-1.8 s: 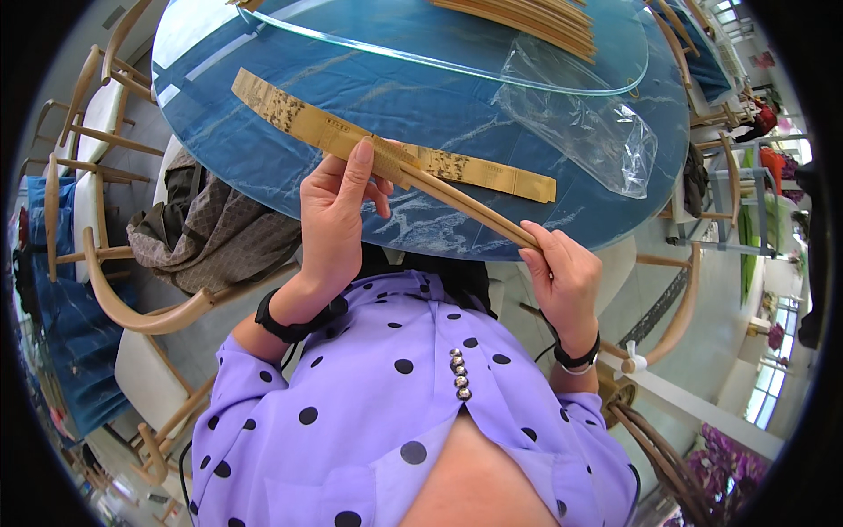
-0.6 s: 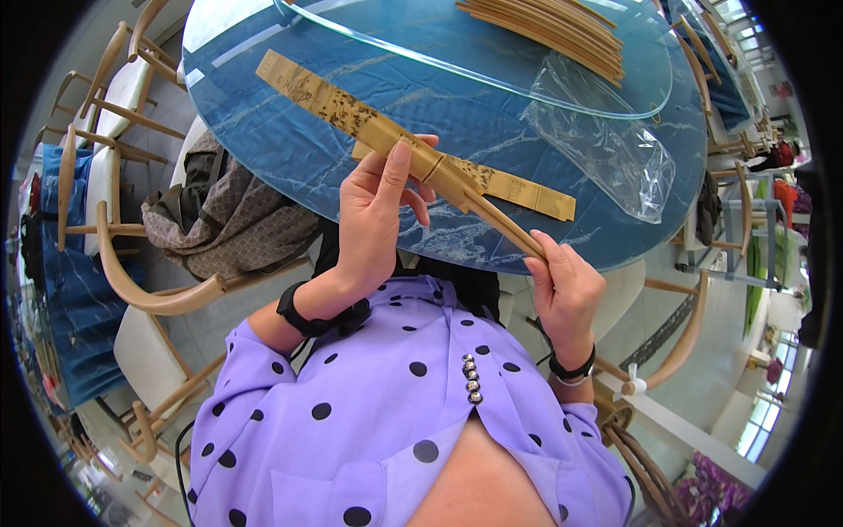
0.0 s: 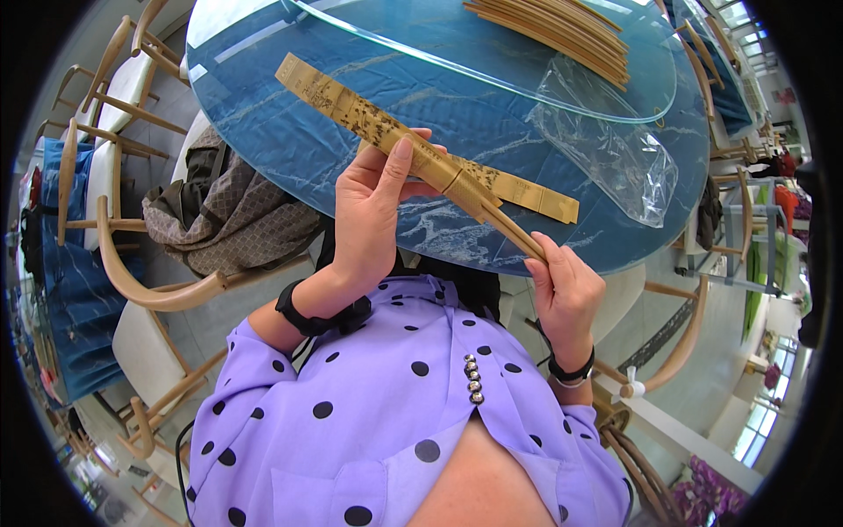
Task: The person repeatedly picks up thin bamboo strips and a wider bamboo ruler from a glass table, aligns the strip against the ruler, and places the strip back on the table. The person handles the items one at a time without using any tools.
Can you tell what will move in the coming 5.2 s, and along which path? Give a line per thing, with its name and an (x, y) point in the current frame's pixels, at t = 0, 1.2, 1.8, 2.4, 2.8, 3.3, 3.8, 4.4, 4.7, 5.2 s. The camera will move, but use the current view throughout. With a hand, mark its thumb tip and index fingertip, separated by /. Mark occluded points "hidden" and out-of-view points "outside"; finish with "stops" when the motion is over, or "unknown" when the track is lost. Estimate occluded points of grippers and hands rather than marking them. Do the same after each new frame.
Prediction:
gold printed paper chopstick sleeve: (389, 134) (413, 153) (398, 141) (400, 140) (409, 144) (399, 139) (401, 138) (396, 134) (408, 136) (407, 142)
pair of wooden chopsticks: (504, 225) (516, 242) (511, 235) (512, 239) (507, 240) (494, 241) (501, 241) (509, 249) (499, 236) (468, 257)
left hand: (404, 142)/(431, 139) (397, 146)/(424, 142) (390, 143)/(417, 141) (392, 128)/(418, 130) (396, 133)/(420, 135) (391, 135)/(412, 132) (384, 116)/(412, 119) (400, 124)/(427, 126) (402, 114)/(432, 115) (400, 109)/(431, 110)
right hand: (520, 258)/(535, 231) (506, 253)/(524, 226) (510, 251)/(529, 247) (504, 250)/(520, 245) (494, 250)/(516, 250) (488, 255)/(515, 259) (494, 253)/(515, 262) (498, 254)/(516, 265) (487, 247)/(497, 258) (478, 277)/(475, 254)

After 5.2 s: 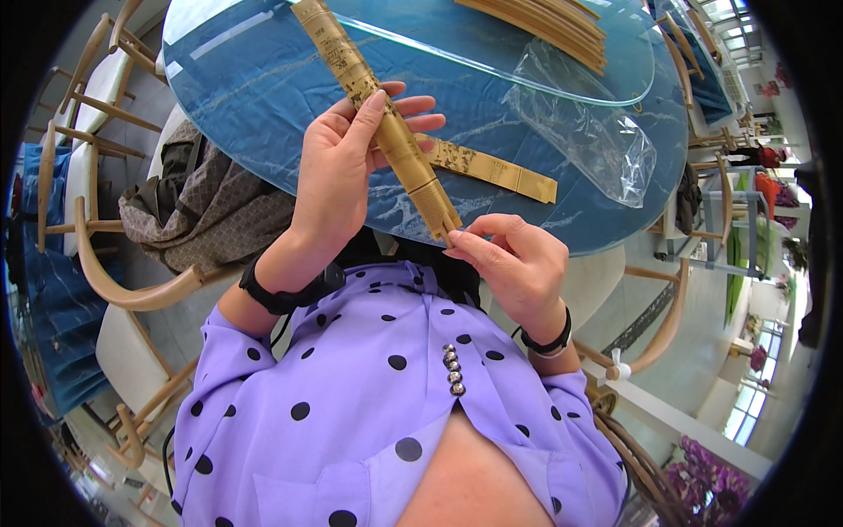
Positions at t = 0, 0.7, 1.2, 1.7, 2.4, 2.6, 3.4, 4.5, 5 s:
gold printed paper chopstick sleeve: (382, 119) (387, 114) (399, 116) (390, 116) outside outside stops
left hand: (375, 89)/(407, 90) (387, 94)/(417, 86) (404, 103)/(429, 98) (395, 112)/(420, 107) outside outside (373, 63)/(363, 22) (387, 174)/(386, 144) (382, 159)/(373, 113)
right hand: (457, 257)/(454, 233) (435, 253)/(436, 246) (426, 245)/(434, 236) (422, 248)/(426, 237) (475, 202)/(495, 195) (521, 172)/(538, 173) (526, 39)/(536, 32) (522, 43)/(526, 33) (523, 51)/(529, 47)

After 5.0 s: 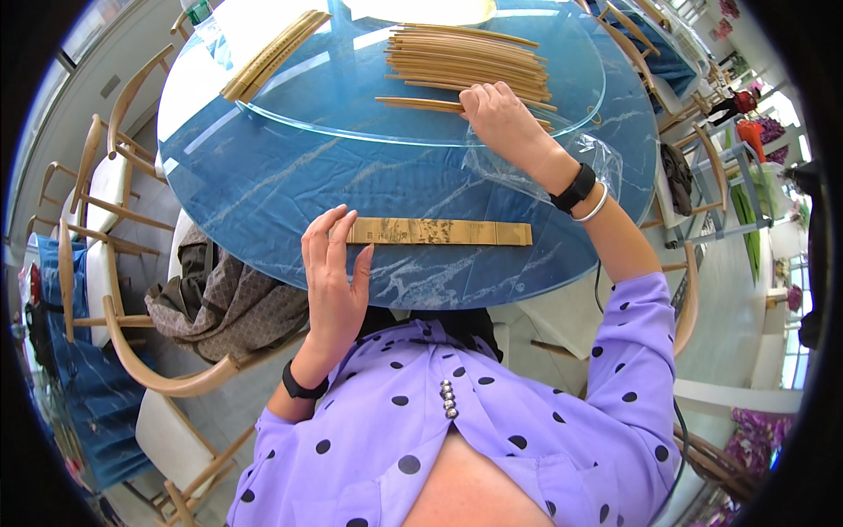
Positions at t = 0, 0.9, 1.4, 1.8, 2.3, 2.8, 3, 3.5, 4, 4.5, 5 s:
gold printed paper chopstick sleeve: (435, 232) (435, 232) (435, 232) (427, 233) (401, 269) (388, 257) (389, 257) (396, 262) (393, 258) (378, 247) (377, 248)
pair of wooden chopsticks: (464, 108) (494, 293) (553, 255) (536, 241) (519, 266) (521, 268) (520, 271) (513, 272) (516, 272) (553, 270) (553, 275)
left hand: (368, 247)/(351, 211) (431, 259)/(447, 251) (419, 244)/(416, 212) (407, 246)/(408, 214) (474, 303)/(483, 247) (471, 295)/(476, 252) (471, 299)/(476, 258) (473, 298)/(477, 266) (476, 293)/(480, 267) (457, 274)/(463, 239) (456, 275)/(460, 243)
right hand: (469, 111)/(472, 107) (446, 314)/(485, 302) (534, 246)/(549, 250) (515, 237)/(516, 226) (490, 263)/(487, 264) (491, 275)/(484, 274) (489, 282)/(481, 280) (480, 286)/(481, 278) (482, 283)/(487, 279) (537, 276)/(555, 262) (531, 284)/(550, 266)

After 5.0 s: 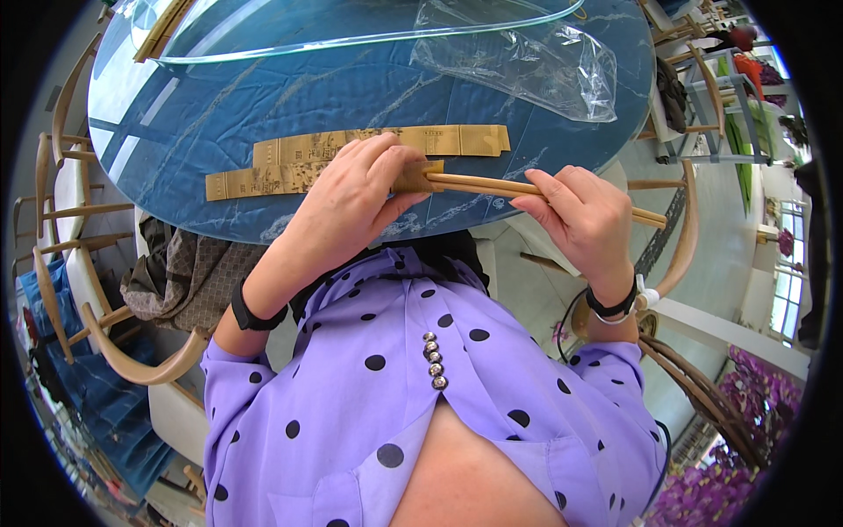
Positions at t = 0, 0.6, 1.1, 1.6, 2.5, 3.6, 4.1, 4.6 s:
gold printed paper chopstick sleeve: (319, 175) (311, 115) (285, 121) (300, 110) (310, 130) (261, 135) (280, 140) (314, 141)
pair of wooden chopsticks: (543, 192) (489, 180) (448, 185) (445, 188) (436, 189) (435, 164) (458, 174) (492, 182)
left hand: (416, 197)/(417, 156) (354, 159)/(379, 165) (336, 140)/(367, 167) (363, 139)/(382, 158) (335, 140)/(369, 149) (281, 140)/(320, 128) (276, 141)/(307, 134) (277, 137)/(307, 120)
right hand: (515, 203)/(538, 180) (477, 189)/(491, 172) (439, 197)/(451, 169) (438, 200)/(448, 169) (433, 205)/(444, 172) (521, 177)/(520, 191) stops

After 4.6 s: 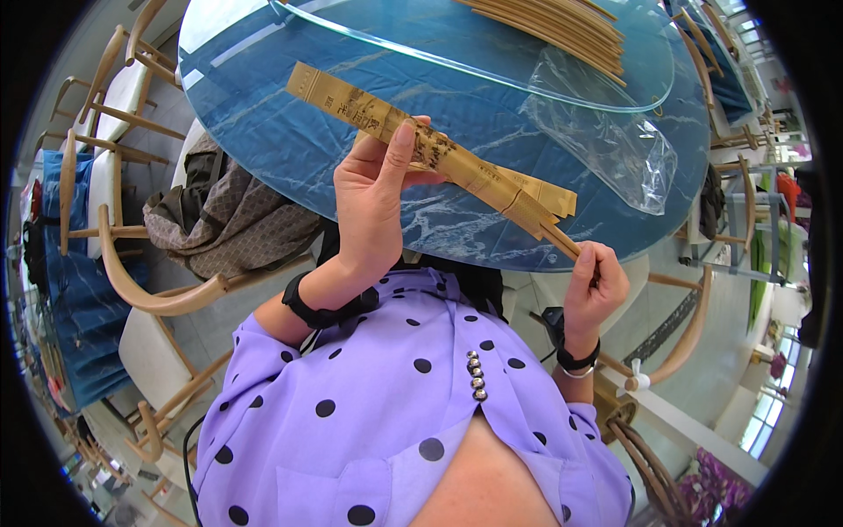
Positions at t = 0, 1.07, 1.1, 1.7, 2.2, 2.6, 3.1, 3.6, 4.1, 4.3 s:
gold printed paper chopstick sleeve: (428, 148) (459, 167) (456, 167) (457, 166) (461, 168) (454, 167) (440, 162) (421, 160) (409, 179) (408, 176)
pair of wooden chopsticks: (556, 237) (579, 254) (578, 253) (572, 246) (582, 246) hidden hidden hidden hidden hidden
left hand: (406, 130)/(432, 126) (409, 137)/(430, 134) (410, 138)/(431, 136) (381, 135)/(404, 128) (403, 137)/(428, 137) (390, 131)/(418, 127) (350, 108)/(385, 97) (349, 95)/(374, 85) (363, 84)/(385, 83) (380, 87)/(404, 82)
right hand: (583, 243)/(576, 249) (598, 243)/(586, 229) (598, 243)/(586, 228) (588, 239)/(575, 259) (594, 239)/(573, 249) (591, 239)/(574, 254) (573, 237)/(562, 256) (514, 252)/(510, 275) (466, 303)/(483, 274) (455, 307)/(469, 281)

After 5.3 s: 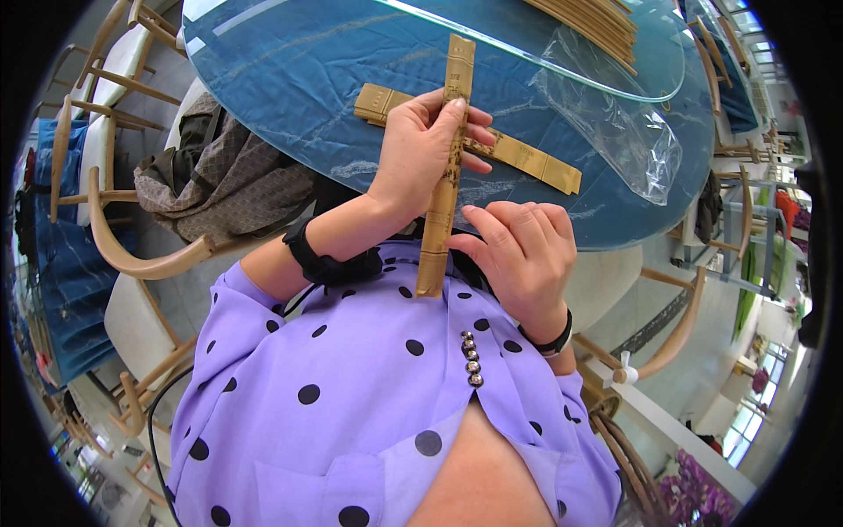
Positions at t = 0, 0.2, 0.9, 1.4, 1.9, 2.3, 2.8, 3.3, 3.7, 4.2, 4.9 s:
gold printed paper chopstick sleeve: (448, 165) (427, 128) (427, 125) outside outside outside outside stops
pair of wooden chopsticks: hidden hidden hidden hidden hidden hidden (555, 20) (526, 31) (498, 185) (520, 195) (588, 219)
left hand: (460, 91)/(480, 94) (438, 50)/(458, 51) (431, 55)/(452, 56) outside outside outside outside (348, 51)/(349, 10) (338, 60)/(449, 43) (410, 82)/(472, 70) (466, 155)/(484, 111)
right hand: (456, 240)/(472, 222) (443, 254)/(462, 235) (438, 255)/(441, 245) (464, 226)/(486, 207) (547, 177)/(565, 170) (562, 106)/(577, 94) (559, 31)/(568, 26) (546, 55)/(544, 47) (476, 191)/(491, 175) (477, 189)/(493, 175) (567, 210)/(579, 203)

